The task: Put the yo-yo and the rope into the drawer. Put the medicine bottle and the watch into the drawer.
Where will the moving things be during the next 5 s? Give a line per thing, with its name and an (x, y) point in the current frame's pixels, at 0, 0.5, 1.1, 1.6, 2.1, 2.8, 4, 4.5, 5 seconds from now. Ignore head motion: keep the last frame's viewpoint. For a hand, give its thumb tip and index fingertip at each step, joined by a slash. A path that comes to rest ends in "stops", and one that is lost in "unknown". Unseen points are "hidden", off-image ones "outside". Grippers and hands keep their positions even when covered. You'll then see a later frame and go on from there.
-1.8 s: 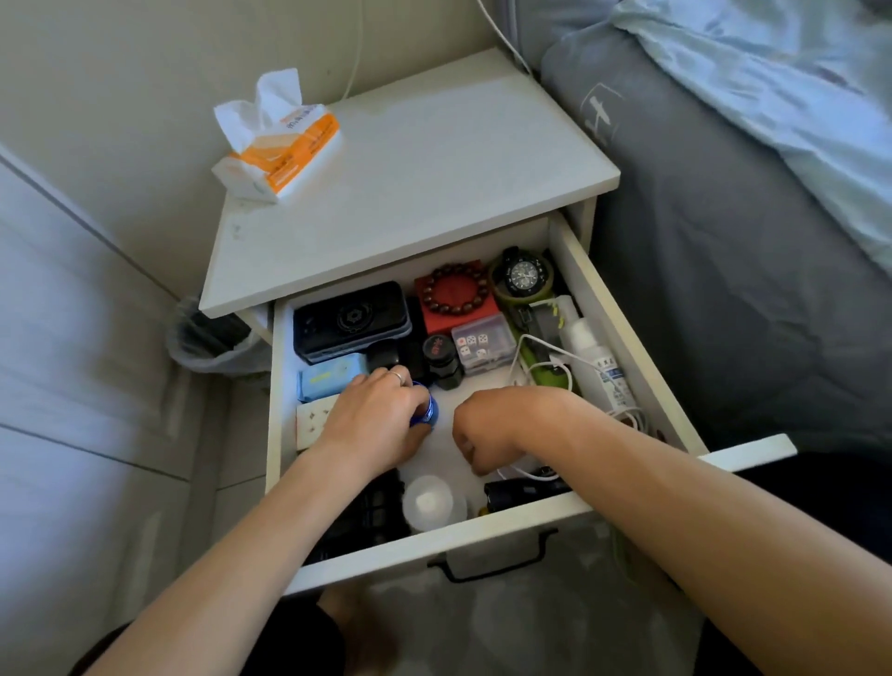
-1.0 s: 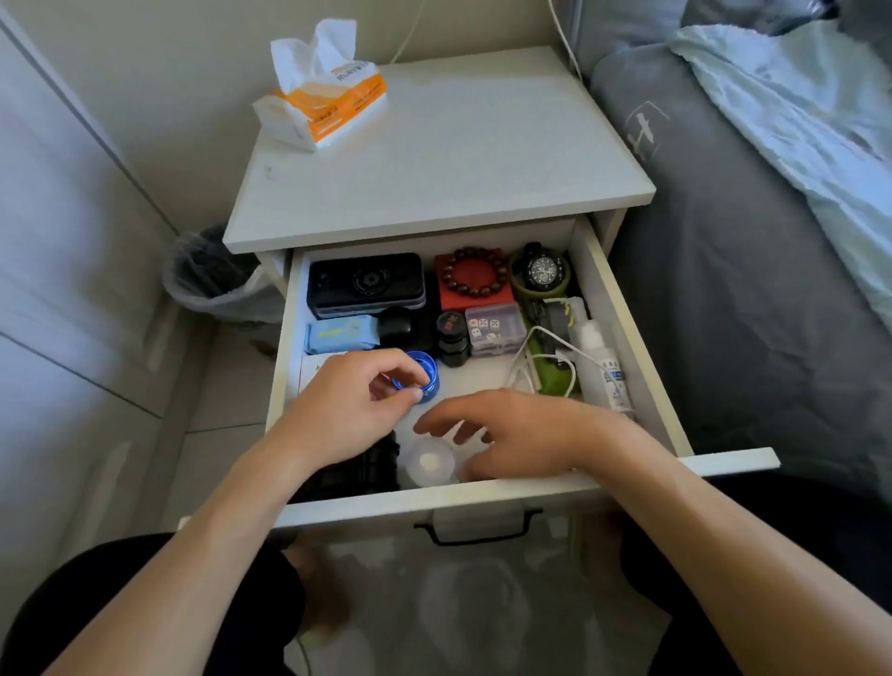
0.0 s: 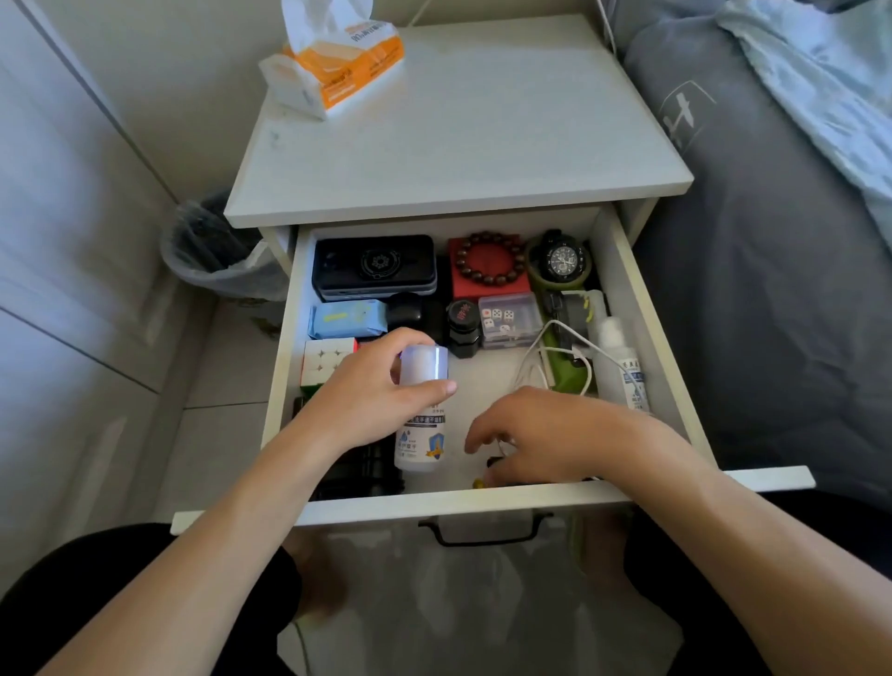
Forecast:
white medicine bottle with blue label: (422, 411) (434, 444) (445, 437) (429, 435) (427, 443) (422, 440) (437, 463) stops
white medicine bottle with blue label: (623, 367) (623, 367) (623, 367) (623, 367) (623, 367) (623, 367) hidden (606, 359) (539, 333)
left hand: (457, 382)/(440, 350) (459, 399)/(428, 400) (391, 382)/(399, 380) (386, 371)/(397, 361) (382, 377)/(399, 363) (395, 397)/(401, 389) (537, 383)/(545, 384) (527, 363)/(536, 364) (569, 354)/(551, 303)
right hand: (478, 473)/(460, 449) (461, 445)/(467, 430) (431, 393)/(442, 409) (425, 406)/(437, 420) (414, 413)/(431, 428) (415, 476)/(446, 450) (604, 340)/(607, 318) (581, 334)/(602, 305) (565, 298)/(573, 266)

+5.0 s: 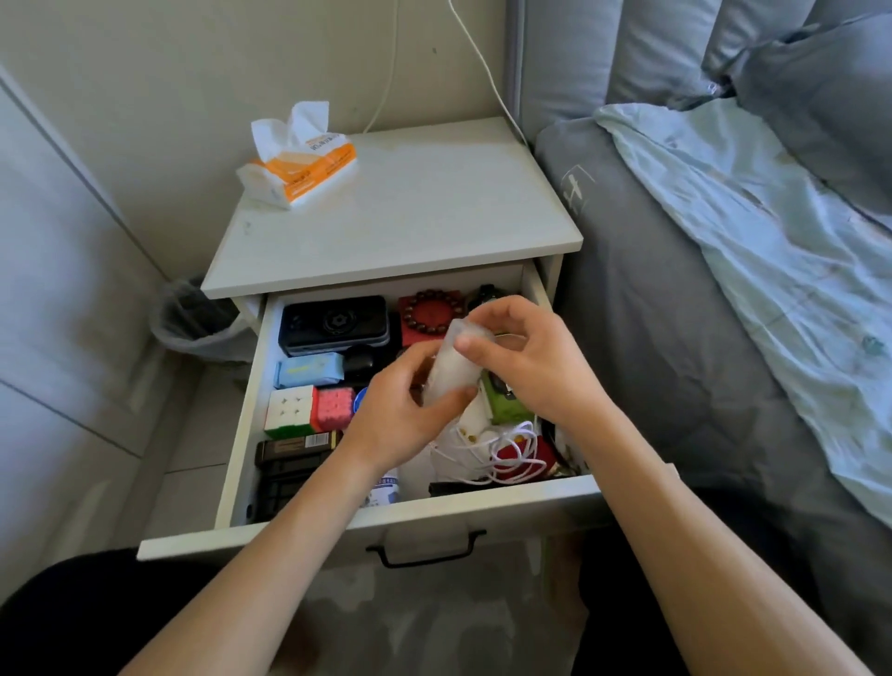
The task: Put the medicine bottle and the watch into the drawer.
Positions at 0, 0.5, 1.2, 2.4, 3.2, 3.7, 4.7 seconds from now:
white medicine bottle with blue label: (453, 368) (416, 379) (388, 410) (378, 412) (396, 428) (369, 425) (354, 412)
white cable: (499, 449) (458, 455) (436, 425) (417, 392) (505, 333) (519, 349) (519, 349)
black flashlight: (464, 488) (464, 488) (457, 487) (448, 458) (515, 414) (501, 384) (501, 384)
left hand: (473, 382)/(461, 343) (426, 361)/(428, 370) (402, 400)/(405, 403) (387, 399)/(386, 401) (409, 416)/(408, 417) (382, 399)/(370, 376) (364, 391)/(364, 363)
right hand: (456, 336)/(469, 312) (482, 479)/(481, 449) (442, 470)/(442, 410) (457, 474)/(451, 424) (505, 394)/(525, 373) (437, 449)/(429, 409) (403, 492)/(404, 483)

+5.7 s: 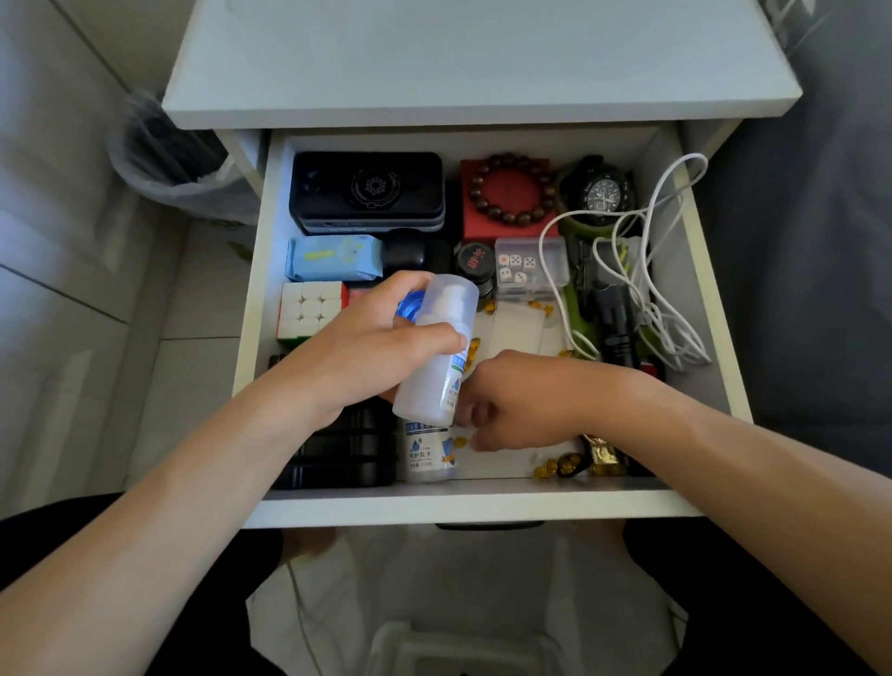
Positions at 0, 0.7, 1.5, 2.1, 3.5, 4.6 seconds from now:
white medicine bottle with blue label: (436, 350) (432, 354) (427, 348) (471, 391) (468, 411) (473, 413)
left hand: (462, 334)/(460, 286) (465, 339)/(457, 295) (461, 334)/(449, 286) (523, 374)/(473, 332) (429, 453)/(456, 349) (432, 358)/(442, 327)
right hand: (468, 433)/(461, 428) (529, 423)/(521, 409) (524, 386)/(516, 389) (531, 410)/(520, 399) (483, 457)/(526, 438) (471, 450)/(516, 443)

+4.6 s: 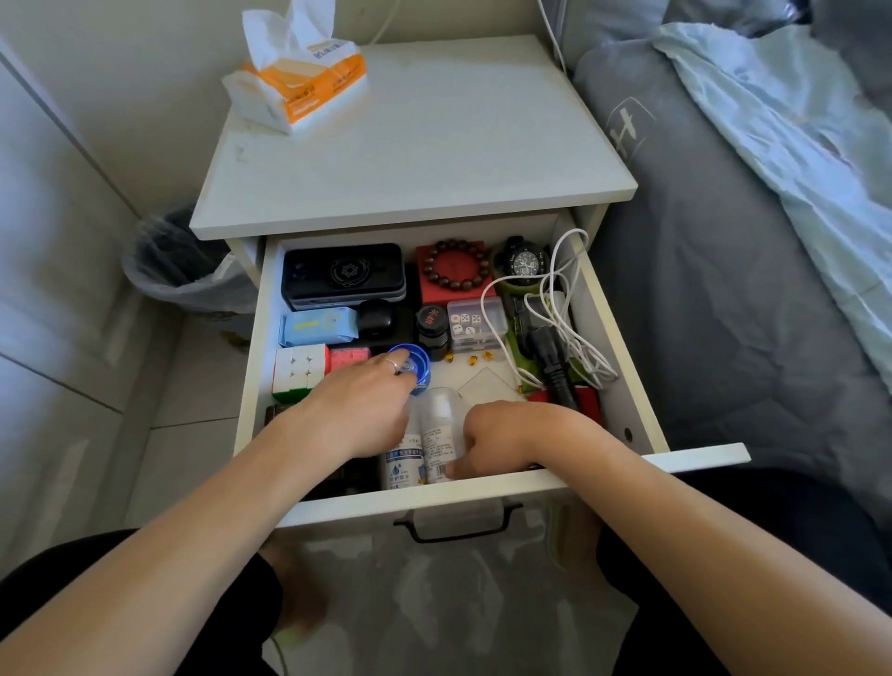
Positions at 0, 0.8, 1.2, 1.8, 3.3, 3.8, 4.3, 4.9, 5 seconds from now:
small clear plastic box: (486, 387) (499, 387) (457, 326) (419, 306) (429, 309) (442, 346) (453, 338) (457, 327) (458, 327)
red pouch with gold trim: (581, 403) (541, 423) hidden hidden hidden (559, 421) stops
left hand: (404, 395)/(412, 372) (511, 423)/(483, 371) (462, 320)/(456, 307) (418, 296)/(427, 301) (428, 293)/(438, 299) (465, 341)/(445, 319) (438, 355)/(443, 326) (463, 348)/(457, 320) (459, 332)/(460, 318)
right hand: (442, 467)/(479, 457) (546, 400)/(529, 389) (528, 398)/(500, 375) (472, 395)/(453, 359) (507, 437)/(502, 430) (480, 328)/(462, 332) (470, 358)/(459, 321) (464, 313)/(469, 294) (466, 321)/(460, 304)

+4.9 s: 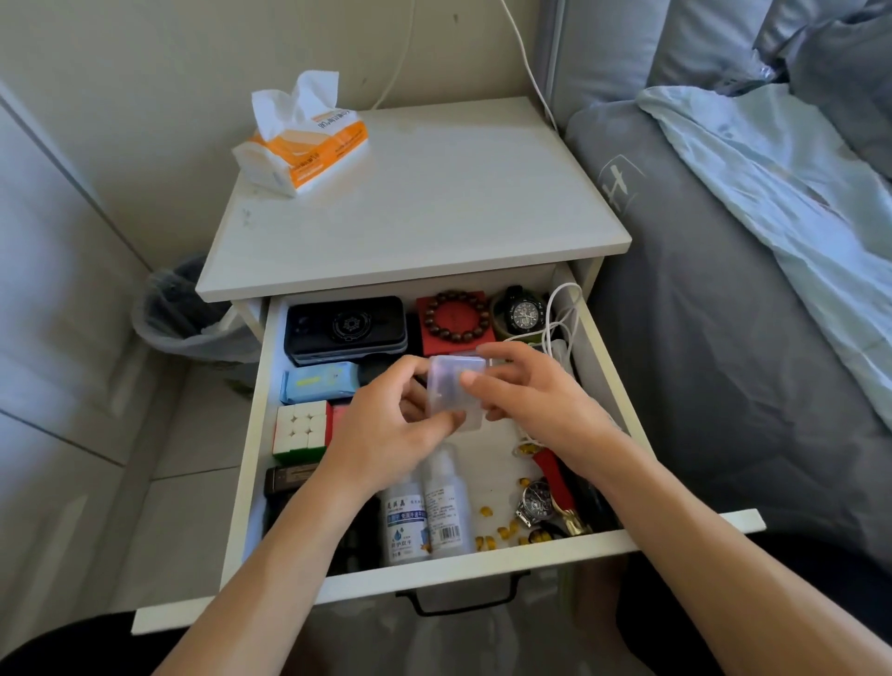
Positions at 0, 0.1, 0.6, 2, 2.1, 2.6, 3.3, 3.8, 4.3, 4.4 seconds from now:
white cable: (557, 328) (557, 328) (557, 328) (557, 328) (557, 328) (557, 328) (586, 356) (575, 356) (541, 390) (539, 390)
black flashlight: (591, 499) (591, 499) (591, 499) (591, 499) (591, 499) (591, 499) (587, 461) (477, 445) (428, 470) (431, 470)
small clear plastic box: (456, 390) (456, 390) (482, 424) (450, 426) (449, 426) (466, 429) stops
left hand: (462, 411)/(455, 383) (458, 394)/(458, 380) (420, 387)/(424, 390) (408, 409)/(420, 402) (405, 412)/(424, 402) (458, 420)/(470, 414) (550, 430)/(585, 411) (434, 458)/(443, 443) (395, 476)/(395, 456) (397, 483)/(400, 459)
right hand: (462, 376)/(467, 354) (464, 383)/(458, 364) (476, 404)/(467, 390) (477, 430)/(483, 421) (483, 428)/(483, 423) (548, 419)/(539, 407) (608, 404)/(593, 378) (571, 419)/(568, 389) (512, 478)/(501, 446) (516, 477)/(500, 447)

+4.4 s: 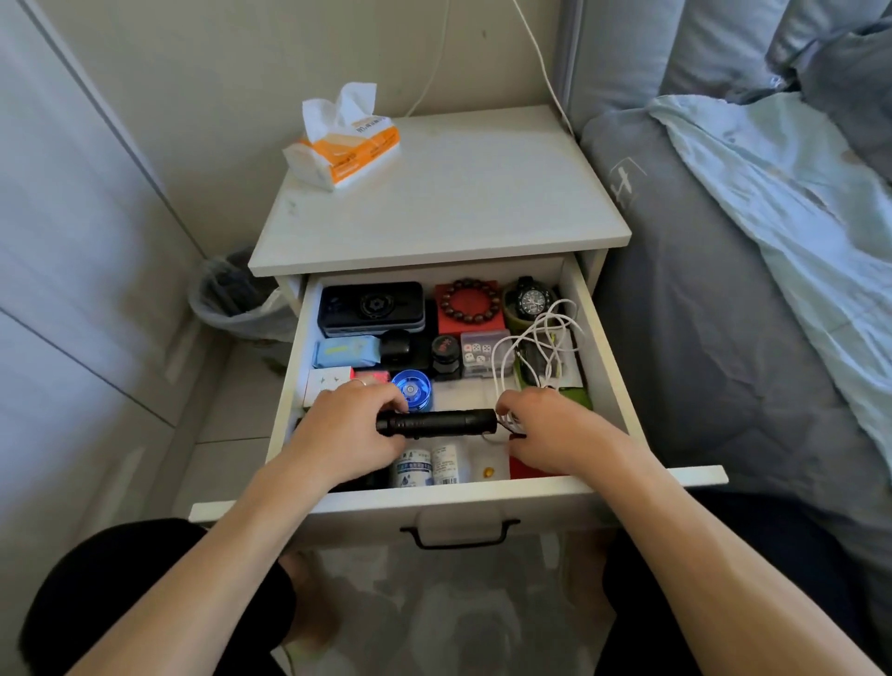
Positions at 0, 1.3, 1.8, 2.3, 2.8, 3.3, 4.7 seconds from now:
white cable: (534, 358) (522, 364) (520, 378) (548, 380) (533, 342) (390, 328) (374, 351)
black flashlight: (436, 422) (352, 379) (353, 388) stops
left hand: (407, 433)/(410, 413) (360, 389)/(333, 404) (453, 389)/(448, 369) (506, 416)/(559, 351) (510, 342)/(514, 343) (360, 320)/(360, 320) (484, 407)/(481, 399)
right hand: (512, 439)/(501, 413) (478, 440)/(480, 411) (551, 394)/(536, 383) (588, 389)/(576, 368) (584, 362)/(583, 355) (487, 381)/(486, 375) (542, 384)/(531, 372)

